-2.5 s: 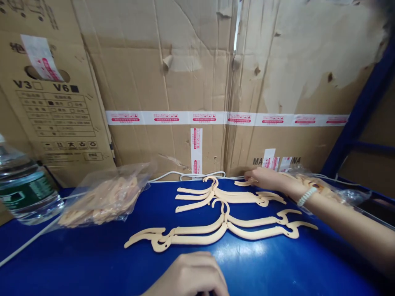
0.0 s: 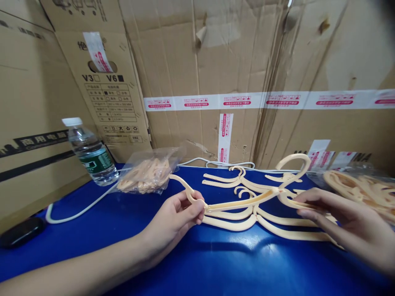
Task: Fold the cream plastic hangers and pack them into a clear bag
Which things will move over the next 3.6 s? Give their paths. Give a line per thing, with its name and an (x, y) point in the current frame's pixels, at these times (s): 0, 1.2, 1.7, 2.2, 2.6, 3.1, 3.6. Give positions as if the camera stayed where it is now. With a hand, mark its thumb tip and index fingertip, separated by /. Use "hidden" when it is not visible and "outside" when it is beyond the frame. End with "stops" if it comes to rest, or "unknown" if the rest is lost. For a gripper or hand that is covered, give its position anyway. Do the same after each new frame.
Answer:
cream plastic folding hanger: (278, 192) (272, 215) (270, 191) (257, 221) (260, 223) (260, 216) (261, 212)
cream hanger end piece: (190, 192) (186, 197) (180, 194) (179, 245) (187, 218) (192, 209) (192, 209)
left hand: (207, 201)/(202, 204) (208, 209)/(195, 211) (201, 197)/(193, 199) (231, 287)/(244, 269) (228, 282)/(241, 259) (224, 284)/(244, 257) (227, 281)/(241, 249)

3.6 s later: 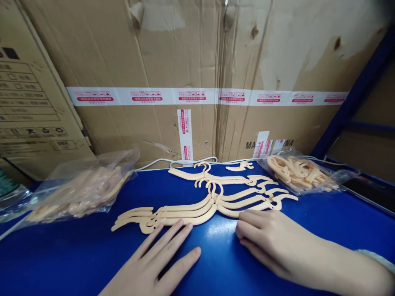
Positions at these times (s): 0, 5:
right hand: (246, 238)/(248, 248) (252, 166)/(252, 166)

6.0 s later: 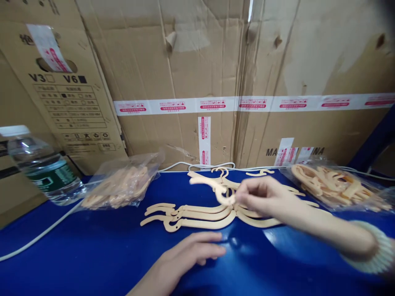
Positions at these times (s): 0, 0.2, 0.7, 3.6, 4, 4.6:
cream plastic folding hanger: (223, 182) (223, 182) (223, 182) (252, 185) (232, 220) (238, 215)
cream hanger end piece: (218, 189) (204, 240) (186, 230) (167, 202) (153, 246) (167, 226)
left hand: (218, 290)/(230, 252) (214, 279)/(225, 244) (199, 245)/(173, 251) (198, 258)/(202, 270) (201, 282)/(218, 273) (206, 282)/(220, 257)
right hand: (234, 198)/(241, 205) (217, 256)/(229, 258) (245, 189)/(246, 191) (280, 227)/(269, 211) (273, 241)/(269, 245) (276, 226)/(272, 229)

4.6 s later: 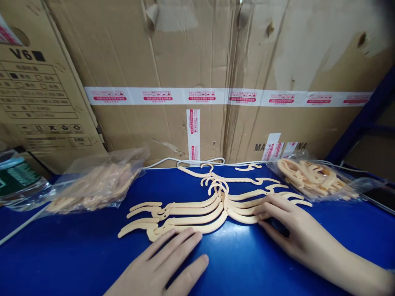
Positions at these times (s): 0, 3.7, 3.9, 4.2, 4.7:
cream hanger end piece: (248, 169) (246, 168) (245, 159) (215, 212) (184, 223)
left hand: (191, 285)/(207, 257) outside/(210, 275) unknown
right hand: (263, 220)/(259, 223) (248, 167)/(247, 169) (244, 164)/(244, 164) (210, 210)/(216, 208) (221, 178)/(218, 173)

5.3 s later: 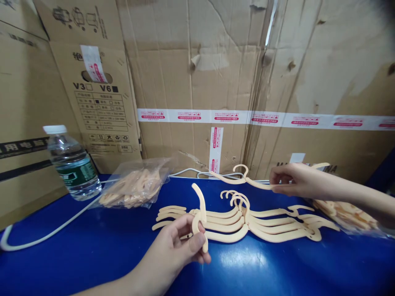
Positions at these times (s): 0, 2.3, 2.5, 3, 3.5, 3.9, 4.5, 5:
cream plastic folding hanger: (245, 220) (245, 220) (245, 220) (245, 220) (245, 220) (245, 220) (233, 199) (231, 198)
cream plastic folding hanger: (247, 226) (247, 226) (247, 226) (247, 226) (247, 226) (246, 224) (233, 201) (232, 200)
cream plastic folding hanger: (244, 179) (257, 228) (256, 215) (255, 205) (249, 235) (245, 229) (233, 204) (233, 202)
cream plastic folding hanger: (243, 214) (243, 214) (243, 214) (243, 214) (243, 214) (245, 212) (232, 194) (230, 192)
cream plastic folding hanger: (241, 208) (241, 208) (241, 208) (241, 208) (241, 208) (241, 204) (230, 188) (229, 187)
cream hanger end piece: (201, 217) (176, 211) (172, 213) (175, 230) (175, 236) (174, 228) (177, 205) (180, 204)
left hand: (209, 230)/(203, 236) (198, 224)/(185, 228) (199, 223)/(184, 226) outside (211, 282)/(222, 267) (207, 280)/(217, 232) (210, 246)/(210, 204) (207, 267)/(224, 233)
right hand: (273, 187)/(277, 189) (292, 253)/(285, 241) (289, 253)/(282, 235) (285, 237)/(284, 238) (289, 254)/(282, 251) (265, 246)/(255, 210) (245, 210)/(241, 190) (267, 227)/(250, 216)

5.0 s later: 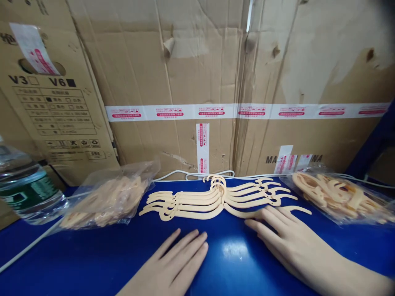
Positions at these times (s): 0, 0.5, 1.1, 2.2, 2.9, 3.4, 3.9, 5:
right hand: (261, 231)/(242, 220) (267, 232)/(249, 212) (270, 235)/(250, 216) unknown

